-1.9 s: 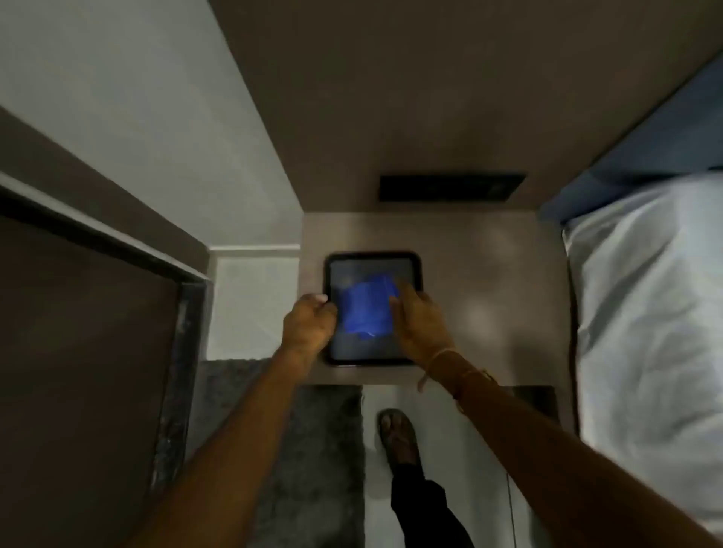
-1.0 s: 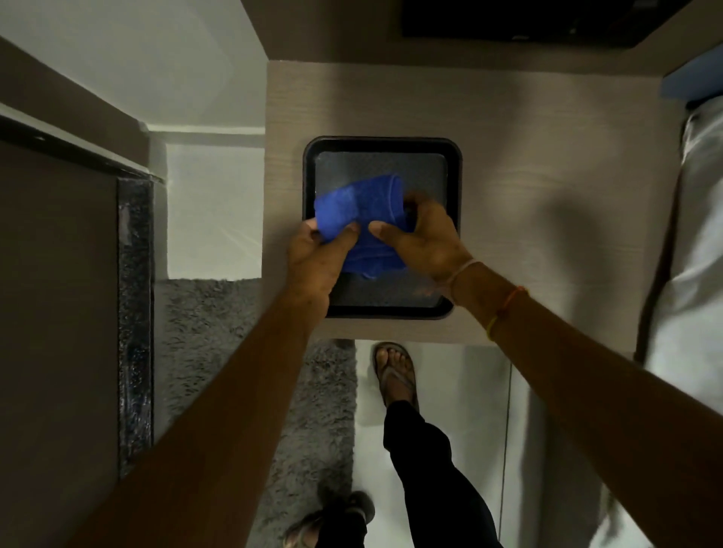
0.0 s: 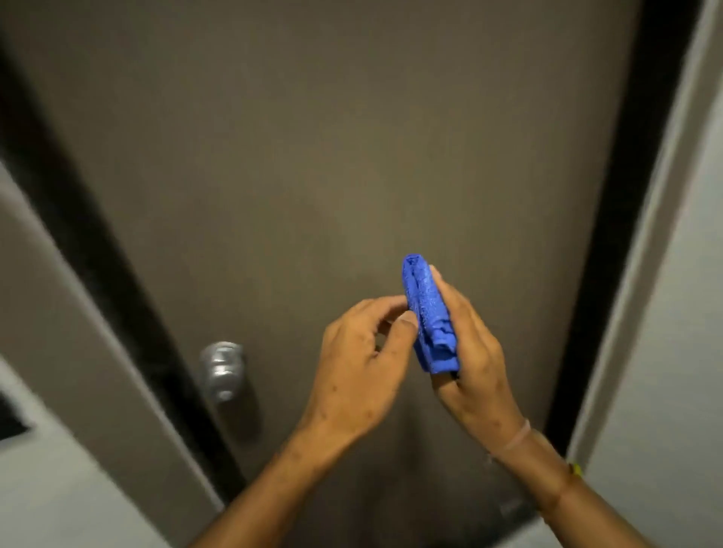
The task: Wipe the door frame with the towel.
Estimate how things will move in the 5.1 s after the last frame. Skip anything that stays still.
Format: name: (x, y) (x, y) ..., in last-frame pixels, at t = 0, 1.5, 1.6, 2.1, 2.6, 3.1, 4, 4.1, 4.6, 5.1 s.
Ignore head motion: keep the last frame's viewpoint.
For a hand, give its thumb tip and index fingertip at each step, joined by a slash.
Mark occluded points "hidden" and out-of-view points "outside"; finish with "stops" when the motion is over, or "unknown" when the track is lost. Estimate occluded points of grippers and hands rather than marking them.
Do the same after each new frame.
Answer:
folded blue towel: (430, 314) outside outside outside outside outside outside outside outside outside
left hand: (412, 313)/(432, 297) outside outside outside outside outside outside outside outside outside
right hand: (419, 330)/(436, 275) outside outside outside outside outside outside outside outside unknown

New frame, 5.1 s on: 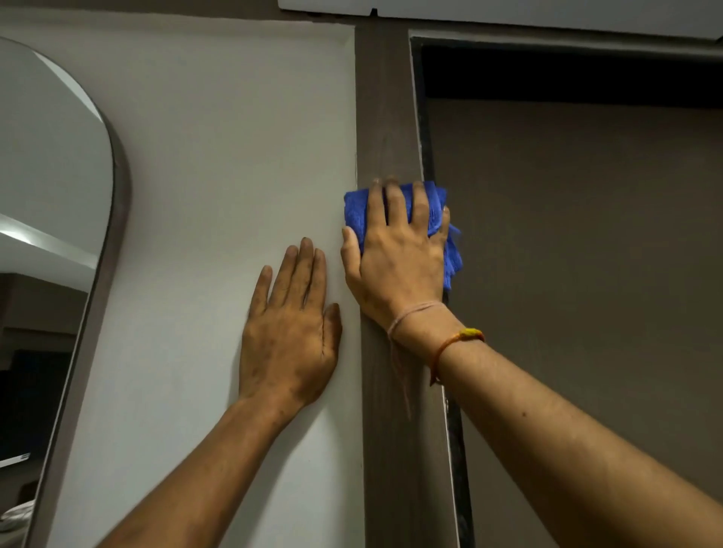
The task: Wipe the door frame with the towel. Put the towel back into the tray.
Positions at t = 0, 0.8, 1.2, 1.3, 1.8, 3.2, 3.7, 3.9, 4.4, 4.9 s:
folded blue towel: (400, 230) (390, 229) (398, 341) (398, 341) (403, 355) (404, 351) (403, 372) (397, 297) (596, 521) hidden
left hand: (335, 303)/(315, 247) (335, 302)/(317, 248) (339, 312)/(315, 251) (339, 312)/(315, 252) (335, 309)/(316, 251) (330, 312)/(314, 256) (329, 314)/(312, 258) (332, 313)/(314, 259) (578, 512)/(567, 523) unknown
right hand: (346, 230)/(378, 184) (334, 241)/(358, 187) (338, 361)/(369, 298) (340, 363)/(368, 300) (341, 388)/(371, 311) (358, 390)/(374, 310) (349, 416)/(368, 334) (342, 324)/(362, 255) (543, 545)/(566, 427) unknown

